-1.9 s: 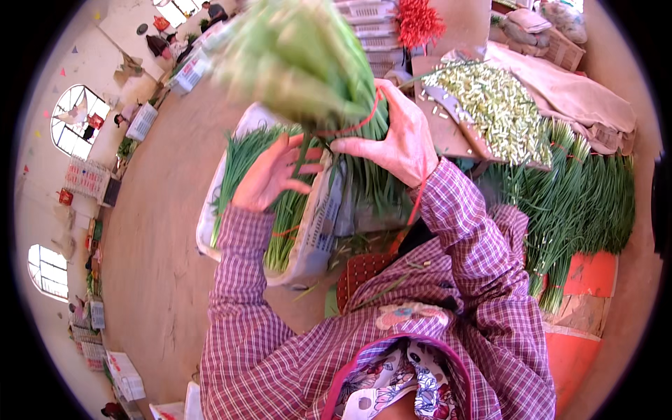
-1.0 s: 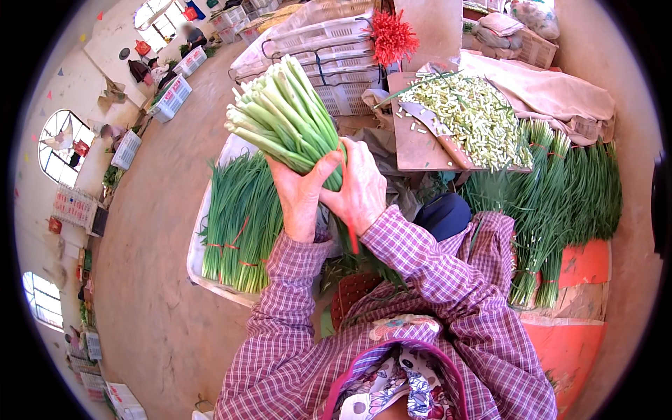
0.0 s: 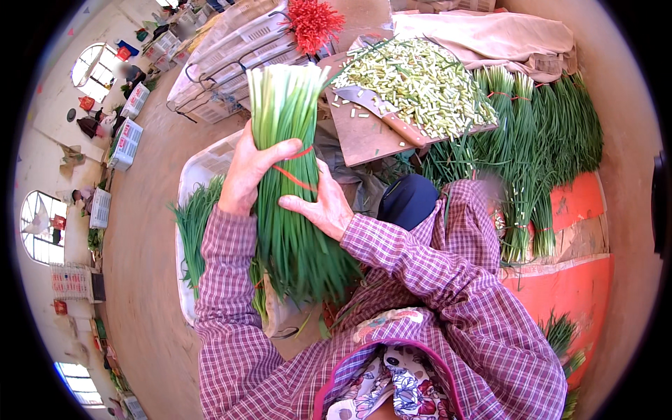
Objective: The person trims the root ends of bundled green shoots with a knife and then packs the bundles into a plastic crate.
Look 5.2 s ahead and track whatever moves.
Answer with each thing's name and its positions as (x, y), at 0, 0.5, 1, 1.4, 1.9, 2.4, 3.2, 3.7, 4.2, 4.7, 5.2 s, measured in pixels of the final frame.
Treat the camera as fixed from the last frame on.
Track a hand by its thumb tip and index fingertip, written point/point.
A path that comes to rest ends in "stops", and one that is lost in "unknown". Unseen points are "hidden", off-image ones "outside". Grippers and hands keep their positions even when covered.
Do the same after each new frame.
bundle of green shoots with red tie: (289, 184) (298, 151) (321, 152) (324, 156) (297, 149) (294, 152) (284, 153) (274, 159) (264, 174) (286, 197) (283, 220)
knife with wooden handle: (384, 113) (380, 110) (390, 100) (382, 101) (393, 111) (390, 116) (378, 110) (376, 120) (369, 117) stops
left hand: (294, 145)/(283, 115) (317, 120)/(318, 87) (344, 140)/(344, 114) (363, 130)/(341, 99) (364, 130)/(345, 105) (363, 130)/(345, 106) (358, 131)/(343, 105) (354, 129)/(338, 106) (214, 118)/(228, 85) (240, 167)/(238, 125) (265, 184)/(252, 156)
right hand: (282, 201)/(308, 150) (391, 127)/(396, 112) (415, 142)/(422, 129) (402, 135)/(413, 129) (414, 150)/(424, 141) (409, 150)/(420, 142) (389, 130)/(398, 128) (383, 136)/(391, 127) (352, 143)/(363, 107) (267, 195)/(294, 126) (265, 172)/(259, 145)

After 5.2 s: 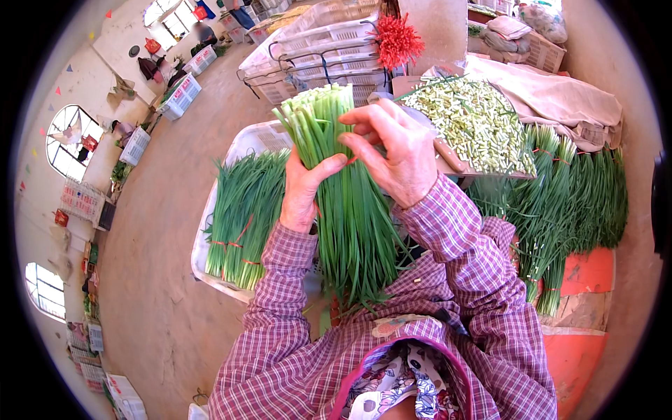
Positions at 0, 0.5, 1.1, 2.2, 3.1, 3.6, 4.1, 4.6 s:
bundle of green shoots with red tie: (341, 194) (344, 207) (356, 181) (295, 179) (302, 179) (314, 172) (316, 171) (305, 158)
left hand: (339, 156)/(330, 132) (367, 166)/(332, 132) (378, 183)/(335, 145) (295, 194)/(287, 157) (210, 189)/(217, 179) (217, 192)/(230, 180) (226, 196)/(246, 185) (288, 205)/(245, 195)
right hand: (348, 143)/(353, 119) (360, 136)/(363, 129) (453, 107)/(450, 99) (323, 216)/(316, 160) (427, 157)/(434, 160) (409, 177)/(411, 172) (404, 169)/(405, 152) (388, 211)/(376, 189)

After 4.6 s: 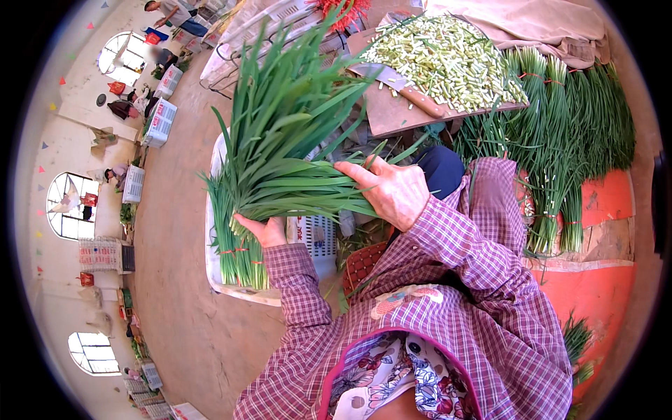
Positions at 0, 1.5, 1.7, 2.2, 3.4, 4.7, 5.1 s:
bundle of green shoots with red tie: (278, 147) (316, 161) (311, 160) (312, 169) (306, 180) (243, 96) (249, 98)
left hand: (275, 199)/(234, 201) (260, 202)/(232, 206) (263, 202)/(233, 204) (245, 211)/(228, 205) (227, 214)/(231, 196) (287, 252)/(286, 261) (286, 251)/(283, 257)
right hand: (364, 183)/(343, 164) (386, 117)/(393, 112) (385, 130)/(393, 122) (430, 78)/(417, 82) (400, 112)/(403, 112) (267, 91)/(236, 63) (273, 92)/(242, 62)

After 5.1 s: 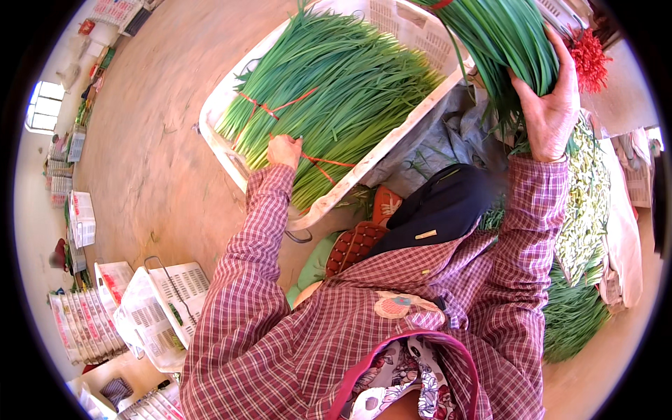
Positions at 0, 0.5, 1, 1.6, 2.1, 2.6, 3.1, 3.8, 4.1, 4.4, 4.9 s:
bundle of green shoots with red tie: (499, 37) (503, 3) (316, 3) (228, 43) (252, 55) (293, 27) (285, 35) (289, 35) (299, 32) stops
left hand: (301, 139)/(292, 142) (306, 96)/(302, 87) (249, 88)/(248, 100) (255, 102)/(256, 114) (257, 104)/(259, 113) (233, 99)/(231, 97) (235, 110)/(233, 108) (256, 89)/(247, 80) (273, 86)/(262, 73) (274, 85)/(264, 72) unknown
right hand: (519, 67)/(548, 27) (534, 52)/(556, 9) (381, 3)/outside (264, 53)/(224, 54) (279, 77)/(250, 67) (269, 81)/(247, 79) (288, 68)/(275, 55) (312, 53)/(301, 38) (315, 76)/(312, 60) (381, 51)/(381, 48) (344, 27)/(340, 28)

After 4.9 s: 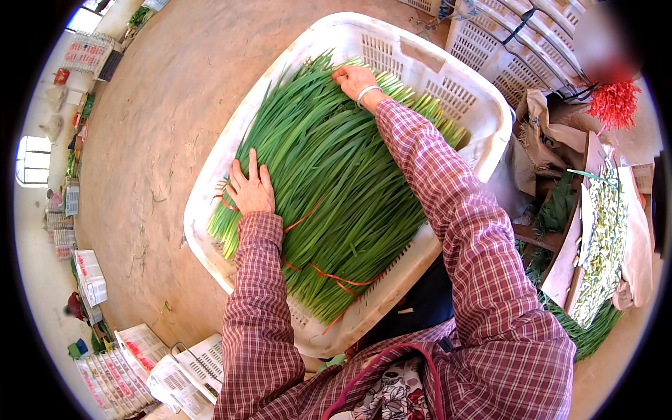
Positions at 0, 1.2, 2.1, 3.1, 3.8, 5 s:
right hand: (336, 76)/(331, 76) (346, 103)/(347, 106) (361, 82)/(363, 89) (377, 99)/(382, 96) (355, 99)/(354, 98) (360, 90)/(364, 90)

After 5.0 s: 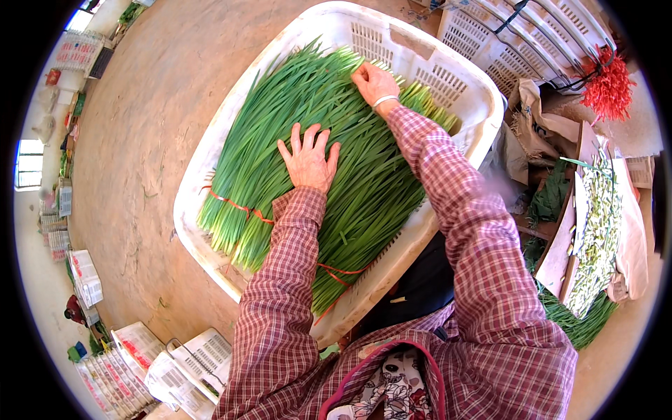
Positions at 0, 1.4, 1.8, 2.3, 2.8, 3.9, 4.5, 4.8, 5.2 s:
left hand: (335, 145)/(326, 131) (258, 164)/(248, 148) (265, 191)/(238, 168) (319, 155)/(288, 112) (339, 105)/(322, 81) (383, 125)/(381, 112) (380, 109)/(379, 104) (378, 99)/(375, 93) (381, 88)/(382, 83)
right hand: (351, 78)/(355, 78) (531, 105)/(527, 103) (528, 247)/(526, 246) (533, 314)/(530, 311) (492, 357)/(486, 356) (472, 353)/(470, 351) (471, 352)/(471, 349) stops

